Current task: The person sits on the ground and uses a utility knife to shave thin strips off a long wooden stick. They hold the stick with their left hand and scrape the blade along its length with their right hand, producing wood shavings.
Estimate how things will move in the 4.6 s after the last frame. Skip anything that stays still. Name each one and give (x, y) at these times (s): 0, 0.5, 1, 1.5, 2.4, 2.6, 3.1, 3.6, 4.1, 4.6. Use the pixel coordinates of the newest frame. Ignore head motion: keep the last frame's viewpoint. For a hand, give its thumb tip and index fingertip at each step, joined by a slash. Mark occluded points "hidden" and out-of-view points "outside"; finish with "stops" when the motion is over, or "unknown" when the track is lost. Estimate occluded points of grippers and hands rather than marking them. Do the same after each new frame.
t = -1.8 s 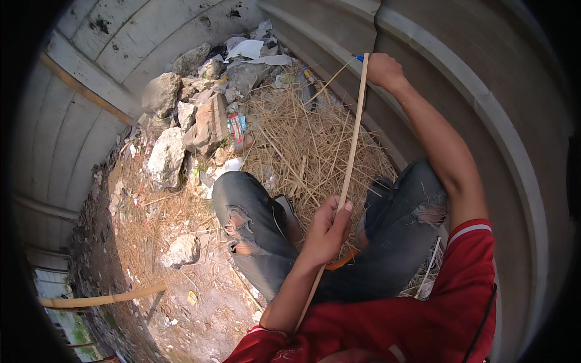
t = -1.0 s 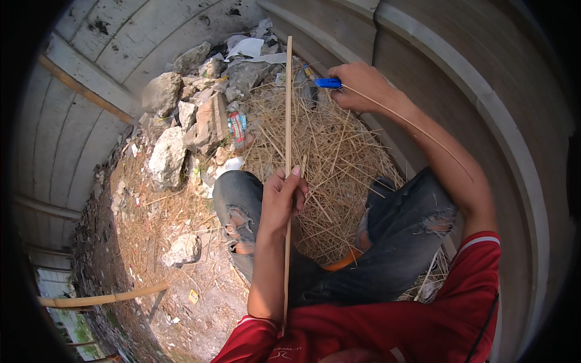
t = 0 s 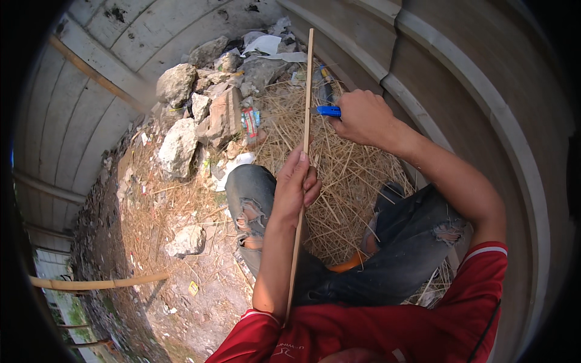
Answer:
long wooden stick: (304, 168) (330, 181) (321, 181) (302, 172) (305, 177) (304, 178) (325, 186) (319, 181) (301, 181) (335, 181)
blue utility knife: (332, 112) (355, 53) (348, 64) (358, 78) (327, 133) (323, 132) (358, 63) (369, 60) (320, 139) (386, 63)
left hand: (304, 154)/(315, 143) (329, 176)/(334, 158) (321, 179)/(328, 162) (299, 166)/(308, 149) (316, 173)/(317, 166) (316, 174)/(315, 166) (337, 182)/(331, 168) (326, 183)/(321, 165) (311, 173)/(308, 159) (343, 194)/(340, 172)
right hand: (340, 120)/(348, 117) (364, 61)/(368, 60) (360, 74)/(362, 73) (355, 88)/(367, 92) (342, 135)/(346, 130) (336, 130)/(338, 128) (369, 66)/(372, 68) (378, 71)/(381, 71) (332, 135)/(335, 134) (391, 72)/(395, 72)

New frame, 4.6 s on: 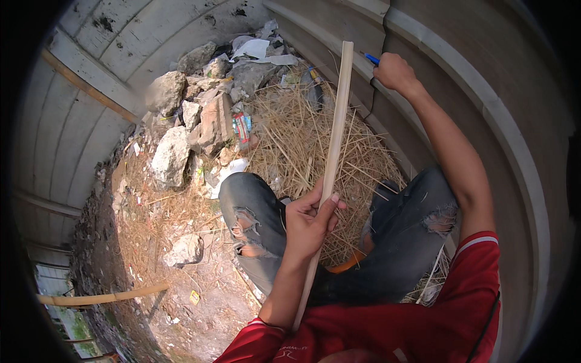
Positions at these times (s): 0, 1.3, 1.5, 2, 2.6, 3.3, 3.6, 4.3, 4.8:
long wooden stick: (329, 184) (308, 186) (306, 185) (329, 187) (338, 194) (308, 186) (325, 201) (302, 178) (309, 180)
blue utility knife: (374, 61) (339, 83) (329, 116) (384, 55) (368, 50) (328, 95) (374, 61) (335, 87) (342, 79)
left hand: (338, 197)/(333, 175) (319, 195)/(315, 175) (316, 191)/(311, 173) (336, 206)/(335, 186) (341, 220)/(342, 200) (313, 194)/(319, 181) (321, 219)/(332, 208) (296, 177)/(313, 164) (310, 183)/(316, 168)
right hand: (380, 70)/(384, 70) (349, 90)/(357, 92) (343, 113)/(348, 113) (389, 65)/(391, 67) (376, 62)/(379, 64) (346, 90)/(348, 90) (383, 68)/(384, 67) (310, 102)/(330, 106) (318, 89)/(332, 101)

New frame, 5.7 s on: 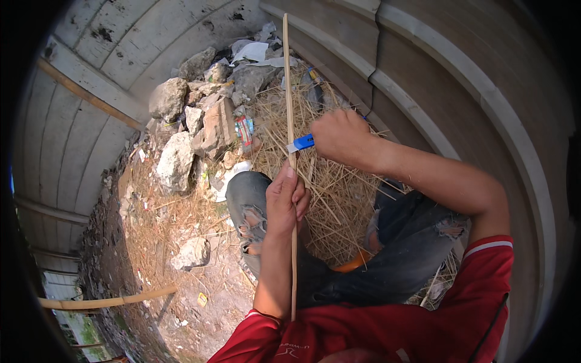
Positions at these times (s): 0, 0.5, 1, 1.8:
long wooden stick: (292, 163) (305, 161) (308, 163) (311, 171)
blue utility knife: (306, 142) (347, 85) (353, 88) (318, 86)
left hand: (292, 170)/(302, 154) (304, 175)/(309, 157) (306, 180)/(314, 165) (311, 192)/(314, 172)
right hand: (325, 133)/(327, 131) (332, 88)/(343, 97) (332, 76)/(333, 87) (316, 94)/(330, 103)

